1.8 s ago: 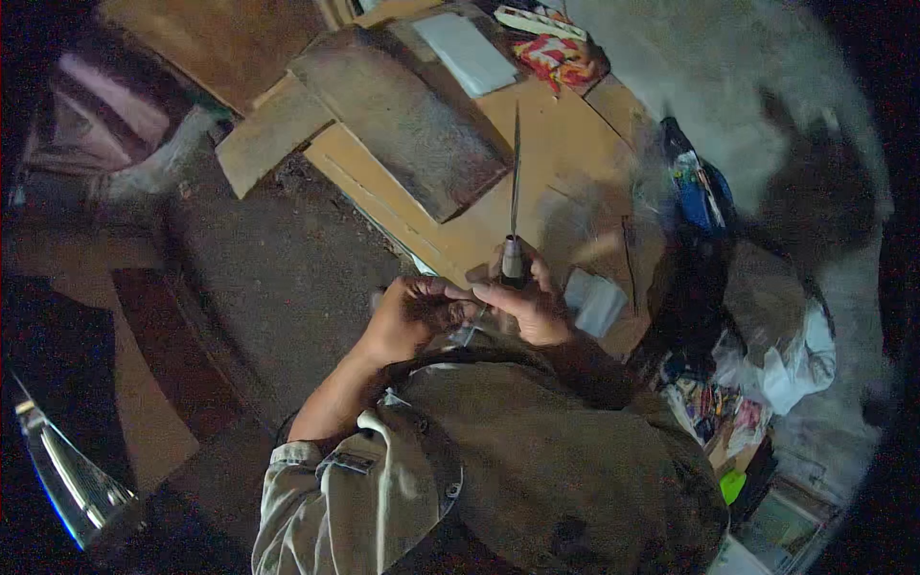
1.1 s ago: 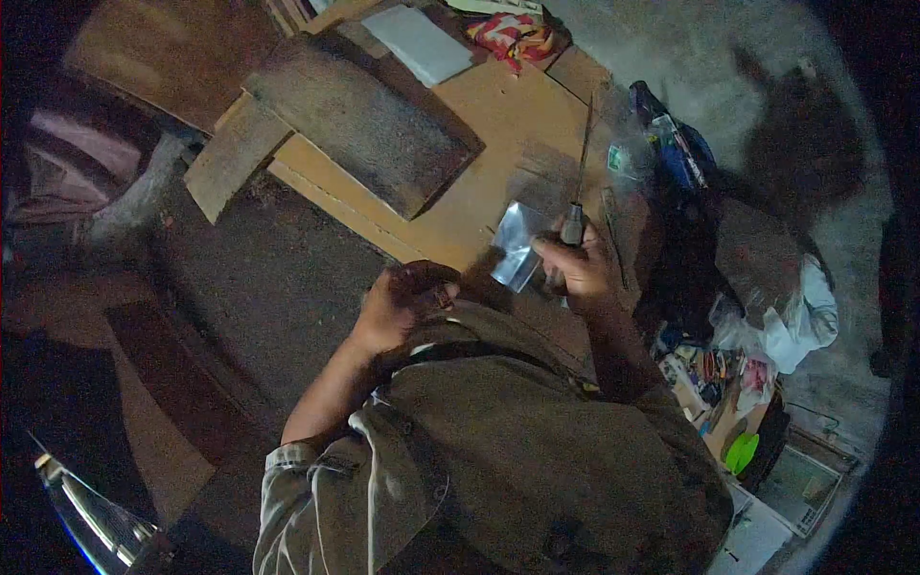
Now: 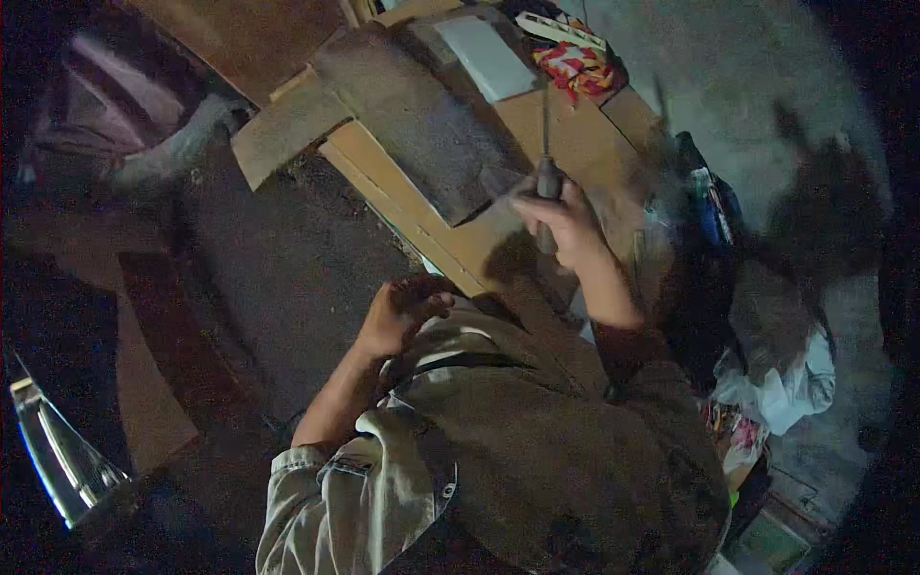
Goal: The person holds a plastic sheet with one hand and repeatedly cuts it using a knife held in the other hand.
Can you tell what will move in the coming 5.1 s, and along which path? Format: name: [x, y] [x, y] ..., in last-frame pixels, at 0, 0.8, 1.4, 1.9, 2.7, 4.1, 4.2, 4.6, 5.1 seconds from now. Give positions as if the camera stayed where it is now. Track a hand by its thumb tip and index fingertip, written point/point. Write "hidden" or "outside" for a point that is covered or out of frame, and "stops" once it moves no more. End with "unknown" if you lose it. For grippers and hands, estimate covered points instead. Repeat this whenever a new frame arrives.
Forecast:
knife with dark blade: [546, 151] [617, 160] [594, 185] [616, 195] [550, 166] [501, 141] [501, 142] [446, 164] [459, 169]
clear plastic sheet: [510, 196] [583, 198] hidden hidden hidden hidden hidden hidden hidden
clear plastic sheet: hidden hidden [579, 212] [585, 207] [477, 247] [395, 251] [396, 252] [410, 280] [417, 265]
left hand: [446, 300]/[447, 290] [444, 299]/[449, 290] [456, 306]/[457, 299] [450, 304]/[451, 297] [422, 271]/[429, 258] [333, 266]/[352, 266] [335, 270]/[350, 264] [390, 296]/[396, 290] [396, 282]/[401, 285]
right hand: [523, 199]/[534, 186] [592, 186]/[603, 179] [580, 221]/[594, 210] [598, 224]/[606, 218] [500, 261]/[507, 227] [440, 231]/[446, 231] [441, 229]/[447, 230] [424, 265]/[433, 265] [429, 266]/[439, 269]

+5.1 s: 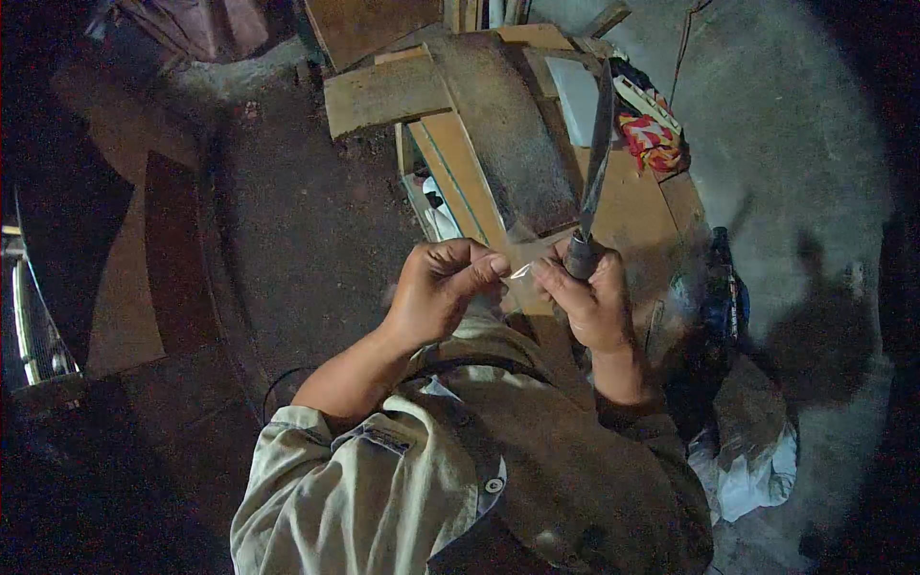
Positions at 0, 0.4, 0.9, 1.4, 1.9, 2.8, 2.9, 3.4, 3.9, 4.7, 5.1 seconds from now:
knife with dark blade: [592, 194] [588, 258] [574, 292] [565, 278] [580, 302] [529, 276] [525, 277] [596, 244] [585, 241] [590, 220] [575, 257]
clear plastic sheet: [525, 259] [485, 234] [470, 219] [488, 234] [490, 224] [503, 316] [502, 320] [520, 302] [516, 296] [524, 276] [491, 228]
left hand: [500, 268]/[500, 273] [453, 227]/[462, 241] [439, 216]/[448, 232] [467, 238]/[471, 248] [462, 224]/[469, 239] [510, 305]/[512, 305] [508, 309]/[510, 306] [511, 283]/[513, 282] [504, 273]/[507, 273] [506, 286]/[507, 291] [456, 236]/[462, 251]
right hand: [539, 263]/[541, 269] [598, 303]/[604, 285] [600, 330]/[614, 306] [592, 317]/[604, 299] [609, 338]/[620, 316] [567, 308]/[576, 284] [565, 309]/[574, 281] [544, 311]/[550, 289] [529, 304]/[540, 286] [539, 280]/[552, 255] [580, 312]/[588, 293]

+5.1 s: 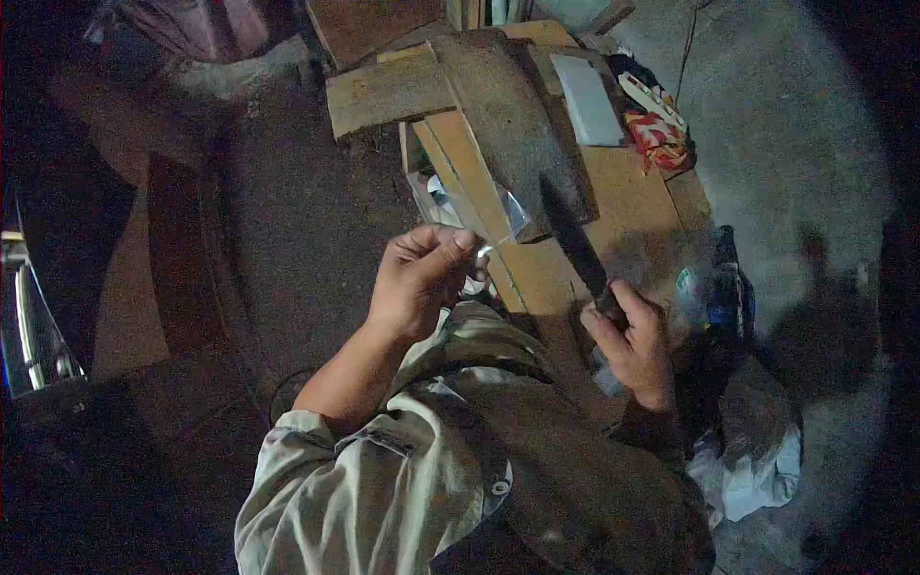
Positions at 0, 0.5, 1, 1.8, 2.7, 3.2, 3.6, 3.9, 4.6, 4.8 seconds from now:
knife with dark blade: [584, 259] [553, 275] [537, 254] [593, 243] [663, 219] [659, 270] [656, 264] [662, 269] stops
clear plastic sheet: [499, 230] [499, 236] [512, 305] [541, 289] [627, 241] hidden hidden hidden hidden hidden
left hand: [463, 239]/[469, 254] [463, 236]/[471, 241] [502, 288]/[506, 289] [519, 289]/[523, 293] [507, 280]/[506, 264] [523, 303]/[521, 290] stops
right hand: [588, 315]/[597, 296] [578, 323]/[588, 303] [567, 300]/[579, 274] [555, 273]/[561, 255] [635, 232]/[640, 231] [628, 284]/[636, 289] [631, 278]/[640, 277] [634, 290]/[649, 287] [651, 288]/[650, 291] [641, 299]/[649, 294]

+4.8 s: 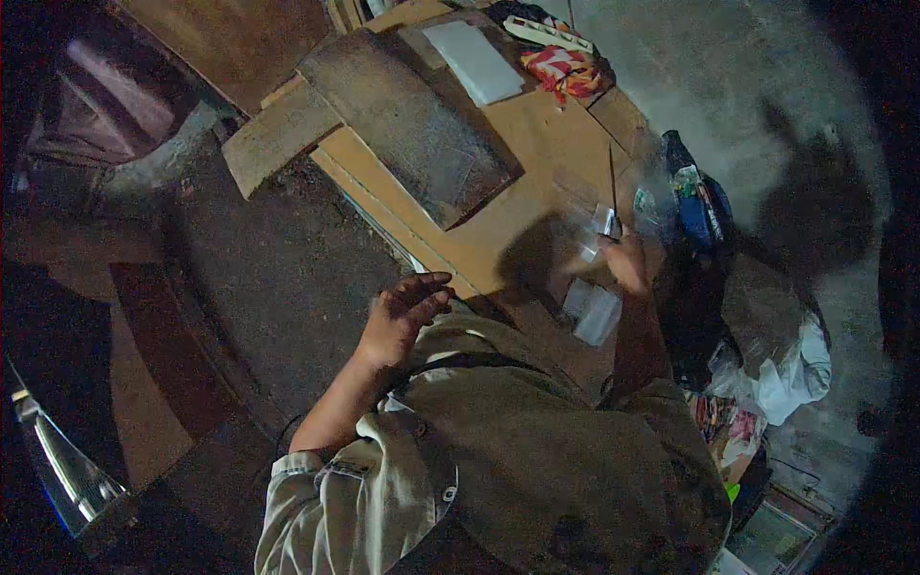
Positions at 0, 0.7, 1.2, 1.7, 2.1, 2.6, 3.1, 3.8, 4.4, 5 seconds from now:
knife with dark blade: [614, 201] [638, 204] [646, 202] [590, 204] [590, 209] [571, 210] [567, 199] [548, 203] [534, 198] [508, 216]
clear plastic sheet: [589, 229] [611, 224] [617, 215] [547, 234] [432, 261] [412, 259] [412, 277] [437, 272] [447, 282] [432, 262]
left hand: [442, 295]/[446, 281] [446, 294]/[449, 280] [449, 297]/[451, 280] [481, 269]/[486, 261] [438, 263]/[445, 263] [418, 266]/[426, 266] [407, 284]/[409, 267] [379, 280]/[380, 247] [424, 297]/[429, 285] [400, 271]/[411, 280]
right hand: [596, 239]/[604, 231] [611, 229]/[622, 219] [622, 219]/[629, 208] [554, 258]/[551, 244] [564, 232]/[568, 224] [539, 256]/[537, 236] [501, 261]/[517, 231] [485, 277]/[503, 225] [468, 272]/[486, 217] [498, 268]/[499, 242]

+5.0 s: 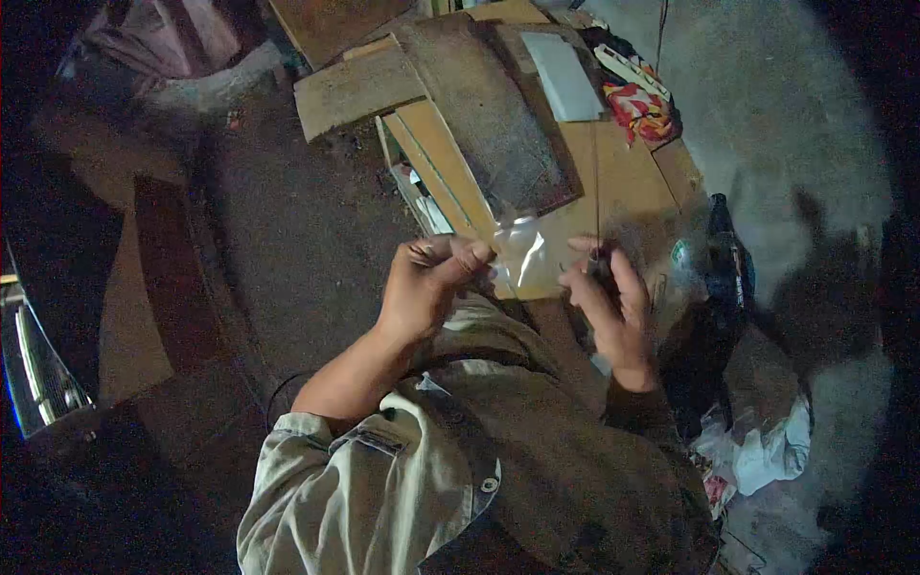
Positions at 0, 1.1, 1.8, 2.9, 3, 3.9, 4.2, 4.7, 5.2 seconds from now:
knife with dark blade: [598, 230] [534, 243] [559, 275] [551, 261] [542, 249] [622, 210] [542, 242] [570, 231] [576, 233]
clear plastic sheet: [517, 252] [496, 255] [476, 207] [484, 228] [495, 251] [503, 327] [508, 322] [518, 280] [498, 266]
left hand: [486, 252]/[490, 264] [478, 249]/[484, 252] [431, 206]/[449, 224] [460, 227]/[473, 237] [480, 244]/[486, 248] [496, 318]/[498, 312] [495, 319]/[495, 313] [508, 265]/[514, 266] [477, 245]/[488, 256]
right hand: [578, 274]/[582, 251] [560, 287]/[568, 263] [584, 317]/[590, 294] [576, 303]/[584, 279] [568, 293]/[577, 269] [622, 251]/[626, 242] [536, 310]/[543, 285] [531, 278]/[537, 271] [574, 291]/[585, 283]

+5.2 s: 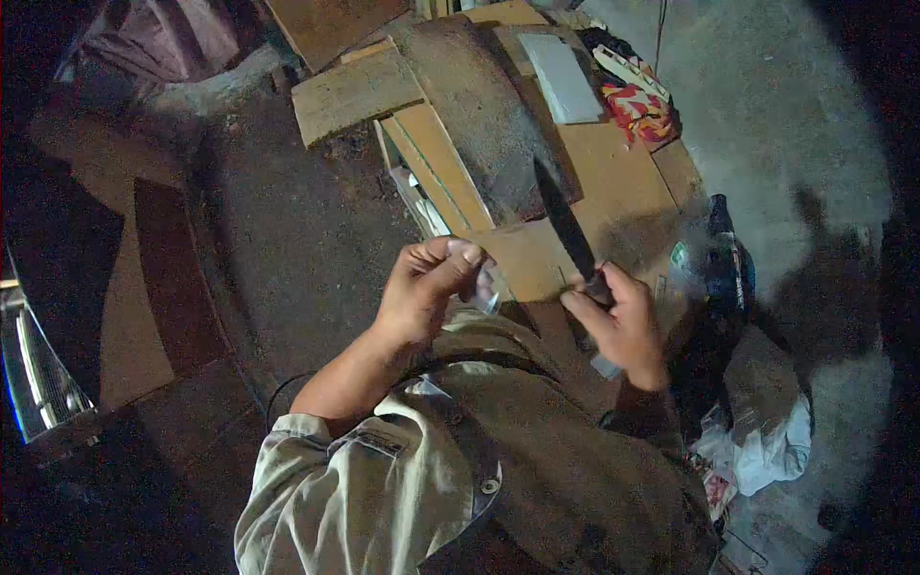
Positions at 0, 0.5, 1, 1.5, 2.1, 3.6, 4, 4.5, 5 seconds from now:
knife with dark blade: [574, 239] [566, 284] [531, 274] [602, 220] [577, 211] [627, 250] [630, 248] [657, 244] [587, 254]
clear plastic sheet: [496, 273] [474, 266] [502, 321] [501, 342] [532, 245] hidden hidden hidden hidden
clear plastic sheet: hidden hidden hidden hidden hidden [606, 270] [606, 274] [624, 264] [535, 300]
left hand: [474, 252]/[485, 262] [446, 247]/[459, 258] [502, 306]/[504, 305] [495, 324]/[494, 333] [499, 295]/[503, 289] [497, 300]/[500, 291] [496, 302]/[502, 294] [526, 289]/[527, 278] [526, 279]/[530, 278]
right hand: [571, 297]/[583, 289] [593, 325]/[605, 317] [563, 312]/[577, 291] [608, 255]/[623, 239] [541, 238]/[546, 235] [608, 278]/[617, 280] [615, 281]/[620, 282] [634, 274]/[632, 279] [554, 308]/[561, 309]

